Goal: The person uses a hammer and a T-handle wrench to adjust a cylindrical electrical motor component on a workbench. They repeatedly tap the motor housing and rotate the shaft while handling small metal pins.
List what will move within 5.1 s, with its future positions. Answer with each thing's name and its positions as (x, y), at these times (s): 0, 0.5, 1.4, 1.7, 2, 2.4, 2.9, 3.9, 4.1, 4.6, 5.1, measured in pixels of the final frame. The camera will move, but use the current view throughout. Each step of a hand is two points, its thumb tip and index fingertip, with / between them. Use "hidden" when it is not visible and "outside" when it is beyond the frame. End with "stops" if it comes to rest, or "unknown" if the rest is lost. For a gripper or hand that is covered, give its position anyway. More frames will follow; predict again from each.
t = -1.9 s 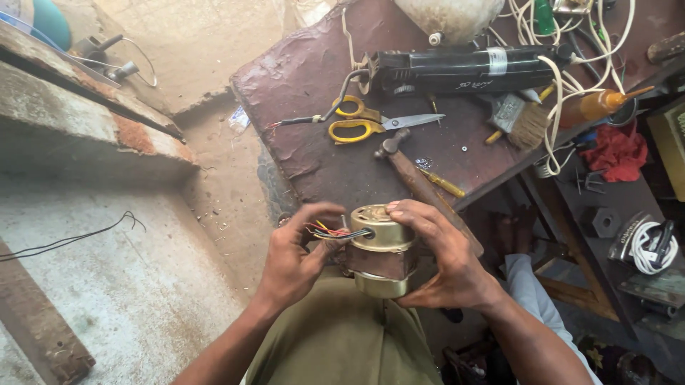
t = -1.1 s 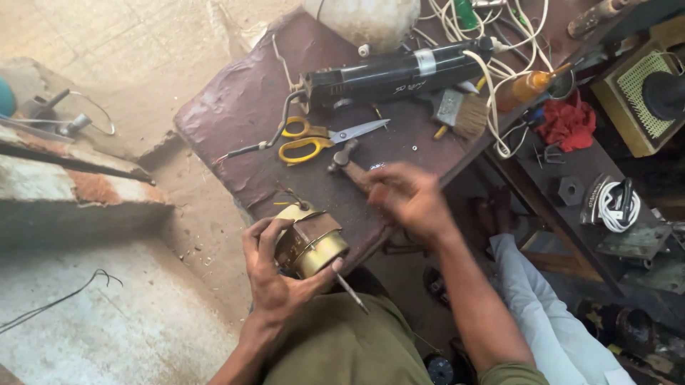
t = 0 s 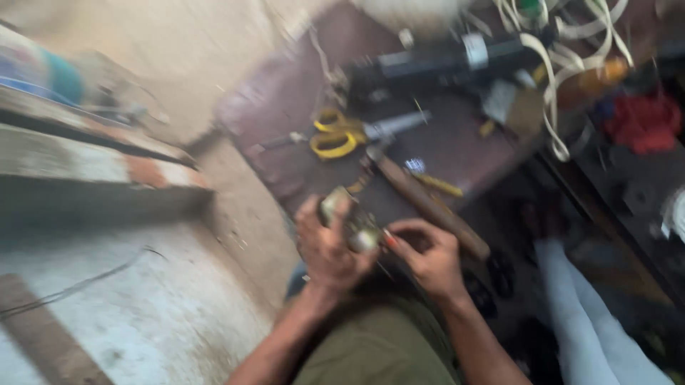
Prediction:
right hand: (394, 243)/(393, 234) (377, 237)/(379, 231) (383, 242)/(384, 235) (379, 241)/(377, 232) stops

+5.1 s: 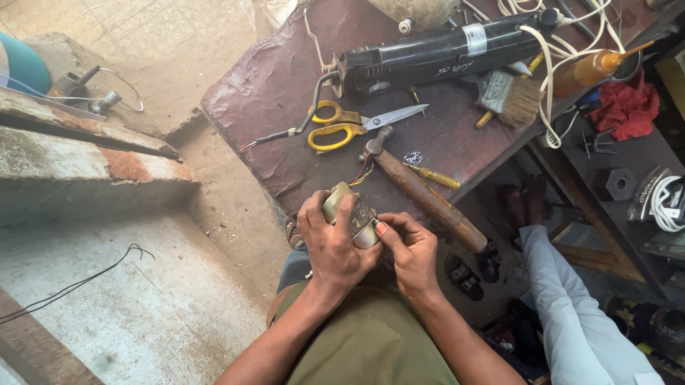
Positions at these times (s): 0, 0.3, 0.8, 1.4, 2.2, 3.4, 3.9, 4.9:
left hand: (380, 229)/(351, 194) (382, 231)/(353, 196) (382, 231)/(351, 196) (360, 229)/(338, 204) (382, 234)/(351, 200) (381, 231)/(354, 197) (381, 231)/(351, 197) (379, 238)/(354, 199)
right hand: (380, 227)/(378, 220) (379, 229)/(376, 221) (383, 216)/(384, 213) (384, 220)/(386, 216) (381, 222)/(382, 216) (382, 218)/(384, 215) (383, 219)/(382, 215) (395, 245)/(385, 222)

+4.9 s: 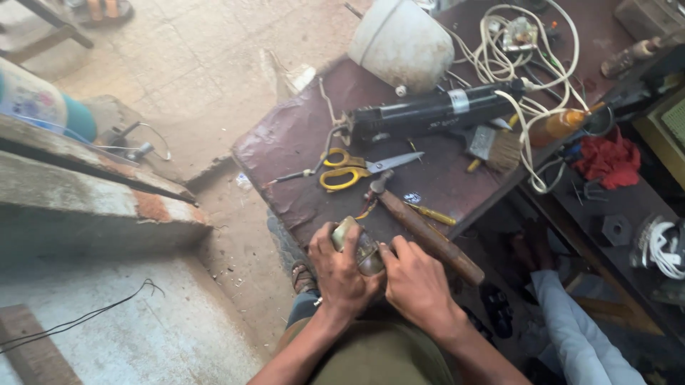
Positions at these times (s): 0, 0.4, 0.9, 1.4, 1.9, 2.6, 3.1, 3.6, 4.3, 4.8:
right hand: (396, 271)/(386, 250) (396, 257)/(385, 236) (423, 251)/(425, 229) (384, 250)/(387, 244) (394, 259)/(387, 238) (395, 254)/(392, 242) (398, 266)/(382, 239) (380, 252)/(381, 247) (381, 246)/(382, 242) (386, 251)/(386, 244)

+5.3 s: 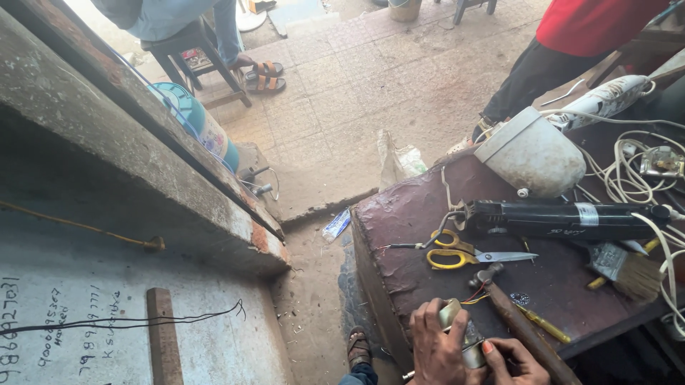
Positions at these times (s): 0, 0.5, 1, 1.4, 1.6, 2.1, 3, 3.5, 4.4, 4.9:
brass-coloured electric motor: (463, 334) (465, 331) (466, 326) (466, 326) (462, 325) (468, 319) (465, 315) (473, 309) stops
yellow T-handle wrench: (623, 264) (623, 264) (623, 264) (623, 264) (623, 264) (623, 264) (623, 264) (623, 264) (613, 256) (613, 254)
paint brush: (616, 265) (616, 265) (616, 265) (616, 265) (616, 265) (616, 265) (616, 265) (624, 248) (565, 279) (565, 279)
left hand: (483, 343)/(463, 307) (488, 347)/(463, 307) (488, 343)/(467, 303) (486, 344)/(463, 303) (483, 340)/(459, 299) (490, 337)/(470, 296) (492, 332)/(462, 292) (498, 321)/(466, 285) stops
right hand: (486, 342)/(488, 338) (482, 339)/(486, 336) (482, 331)/(486, 330) (480, 331)/(479, 329) (476, 328)/(477, 325) (496, 335)/(498, 329) (562, 351)/(573, 324) (649, 278)/(645, 255) (611, 268)/(600, 255) (609, 258)/(603, 246)

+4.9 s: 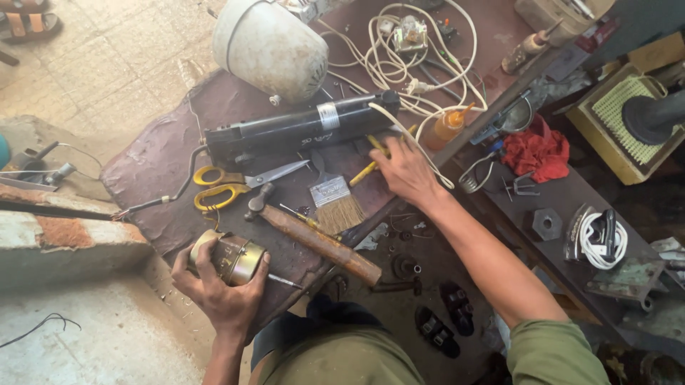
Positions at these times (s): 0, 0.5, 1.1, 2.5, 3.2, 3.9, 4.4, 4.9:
brass-coloured electric motor: (232, 259) (229, 258) (237, 249) stops
yellow T-handle wrench: (383, 155) (378, 179) (413, 228) (332, 309) (332, 312) (336, 316) (320, 316) (331, 316)
left hand: (265, 257)/(213, 240) (265, 258)/(211, 240) (270, 259)/(224, 229) (262, 266)/(232, 223) stops
right hand: (380, 159)/(373, 150) (362, 189)/(366, 168) (440, 280)/(436, 262) (378, 375)/(367, 345) outside/(396, 362) outside/(425, 363) outside/(371, 377) (396, 363)/(375, 347)

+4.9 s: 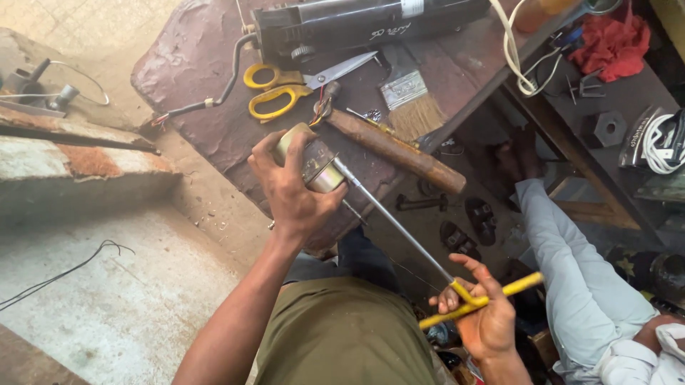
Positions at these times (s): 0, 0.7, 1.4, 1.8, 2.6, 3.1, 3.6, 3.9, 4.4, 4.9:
yellow T-handle wrench: (405, 233) (401, 234) (399, 235) (401, 242) (396, 232) (399, 236) (411, 275) (360, 275) (354, 269) (370, 262)
left hand: (341, 182)/(307, 134) (339, 185)/(307, 136) (339, 184)/(308, 138) (339, 186)/(307, 137) (340, 186)/(309, 138) (331, 208)/(270, 149) (317, 193)/(264, 153) (321, 159)/(268, 136) (321, 145)/(262, 119) (316, 161)/(259, 140)
right hand: (482, 270)/(453, 258) (446, 299)/(466, 283) (491, 297)/(479, 274) (454, 328)/(477, 298) (466, 279)/(436, 298) (459, 279)/(435, 292) (478, 344)/(458, 330) (400, 336)/(403, 318) (384, 332)/(392, 313) (413, 312)/(404, 299)

